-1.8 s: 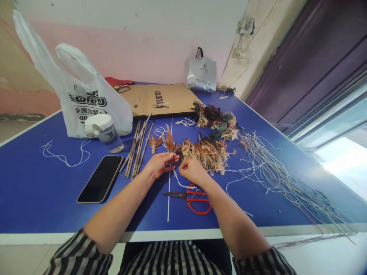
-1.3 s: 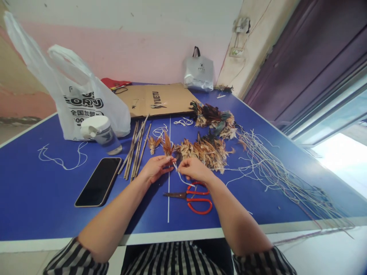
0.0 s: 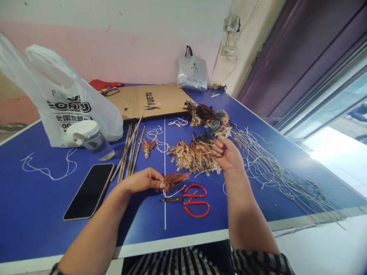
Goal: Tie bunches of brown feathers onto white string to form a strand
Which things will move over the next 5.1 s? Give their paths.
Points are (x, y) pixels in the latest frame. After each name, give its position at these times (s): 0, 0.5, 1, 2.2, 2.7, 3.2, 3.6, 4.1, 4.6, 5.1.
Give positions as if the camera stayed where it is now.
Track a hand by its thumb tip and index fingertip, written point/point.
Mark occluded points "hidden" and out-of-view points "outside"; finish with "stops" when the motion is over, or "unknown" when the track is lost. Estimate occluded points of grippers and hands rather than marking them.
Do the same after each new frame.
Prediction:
small brown feather bunch: (173, 180) (165, 152) (166, 154) (169, 152) (173, 160) (179, 168) (172, 153) (173, 153) (164, 153) (166, 156)
left hand: (166, 186)/(165, 188) (167, 167)/(170, 166) (168, 167)/(169, 169) (168, 165)/(168, 167) (169, 166)/(169, 166) (172, 171)/(171, 172) (168, 164)/(167, 163) (168, 166)/(168, 167) stops
right hand: (218, 137)/(222, 143) (176, 166)/(176, 167) (179, 168)/(176, 169) (173, 166)/(173, 167) (169, 171)/(169, 172) (176, 164)/(177, 166) (170, 165)/(168, 168) (171, 164)/(171, 166) (170, 169)/(164, 164) (170, 167)/(168, 166)

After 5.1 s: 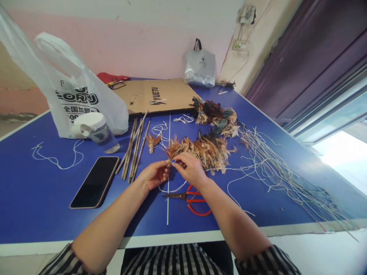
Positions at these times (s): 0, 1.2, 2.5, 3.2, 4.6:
small brown feather bunch: (171, 152) (173, 166) (173, 175) (172, 175) (172, 172)
left hand: (170, 163)/(169, 163) (175, 166)/(172, 167) (176, 177)/(174, 177) (176, 177)/(174, 179) (174, 176)/(172, 174)
right hand: (175, 163)/(173, 162) (174, 162)/(175, 167) (178, 172)/(170, 171) (175, 168)/(171, 158) (178, 175)/(176, 177)

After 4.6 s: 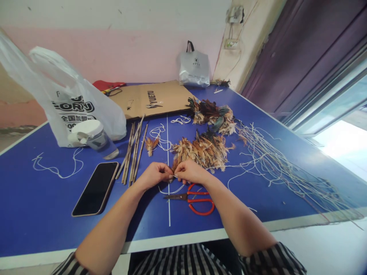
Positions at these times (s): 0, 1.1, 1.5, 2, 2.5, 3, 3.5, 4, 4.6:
left hand: (174, 177)/(172, 176) (172, 178)/(173, 170) (173, 175)/(175, 164) (170, 171)/(174, 168) (171, 171)/(172, 173) stops
right hand: (178, 176)/(175, 178) (177, 174)/(174, 174) (177, 174)/(172, 176) (176, 174)/(173, 174) (174, 173)/(173, 172) (177, 174)/(174, 169) (177, 173)/(175, 172) (176, 173)/(173, 168) (178, 175)/(177, 173)

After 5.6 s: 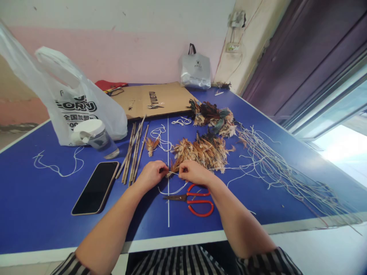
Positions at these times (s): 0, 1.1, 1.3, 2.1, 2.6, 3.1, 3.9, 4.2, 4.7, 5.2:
small brown feather bunch: (172, 170) (163, 147) (153, 145) (150, 147) (155, 144) stops
left hand: (166, 171)/(168, 173) (154, 156)/(154, 157) (146, 152)/(146, 153) (148, 155)/(146, 158) (156, 151)/(151, 155) (171, 162)/(172, 163) (180, 163)/(182, 160) (184, 167)/(188, 160) (181, 155)/(184, 159) (180, 162)/(181, 160)
right hand: (181, 176)/(181, 178) (180, 172)/(178, 170) (180, 171)/(178, 169) (191, 154)/(190, 158) (194, 151)/(194, 155) (196, 154)/(194, 154) (192, 161)/(193, 165) (195, 157)/(196, 162) (190, 157)/(190, 160) (187, 157)/(188, 161)

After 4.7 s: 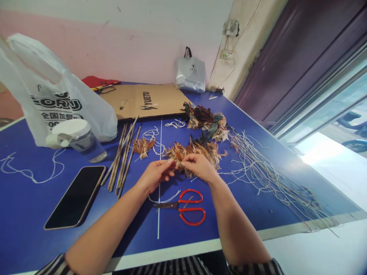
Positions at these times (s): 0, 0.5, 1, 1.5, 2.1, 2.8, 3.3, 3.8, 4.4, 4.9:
small brown feather bunch: hidden hidden hidden hidden (167, 152) (165, 154) (165, 152) (166, 154) (160, 152) (156, 153)
left hand: (174, 161)/(177, 164) (172, 167)/(174, 165) (173, 167)/(173, 165) (175, 170)/(177, 169) (172, 166)/(173, 165) (171, 164)/(176, 162) (169, 161)/(173, 162) (171, 163)/(173, 164) (165, 160)/(166, 160) (161, 159)/(162, 158)
right hand: (182, 163)/(182, 166) (179, 163)/(181, 167) (174, 164)/(178, 165) (174, 165)/(177, 165) (172, 166)/(173, 163) (171, 166)/(172, 168) (168, 169)/(169, 173) (171, 169)/(176, 170) (181, 163)/(180, 164) (175, 151)/(173, 152)

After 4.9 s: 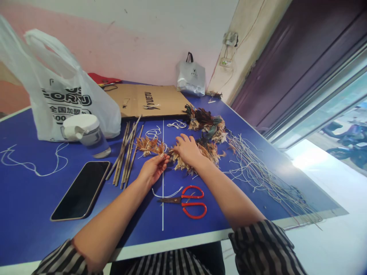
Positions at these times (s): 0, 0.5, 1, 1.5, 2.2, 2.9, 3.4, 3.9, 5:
small brown feather bunch: (161, 150) (163, 149) (172, 150) (174, 155) (174, 156) (174, 155) (173, 153) (158, 147) (170, 154)
left hand: (165, 156)/(166, 155) (168, 156)/(169, 155) (174, 160)/(173, 163) (178, 166)/(180, 167) (179, 167)/(179, 169) (176, 166)/(177, 167) (174, 164)/(175, 165) (162, 153)/(163, 153) (172, 164)/(174, 163)
right hand: (178, 149)/(176, 150) (185, 150)/(183, 150) (183, 163)/(182, 166) (181, 159)/(181, 166) (178, 160)/(180, 161) (180, 164)/(177, 152) (181, 162)/(178, 146) (179, 157)/(175, 156) (175, 161)/(171, 159)

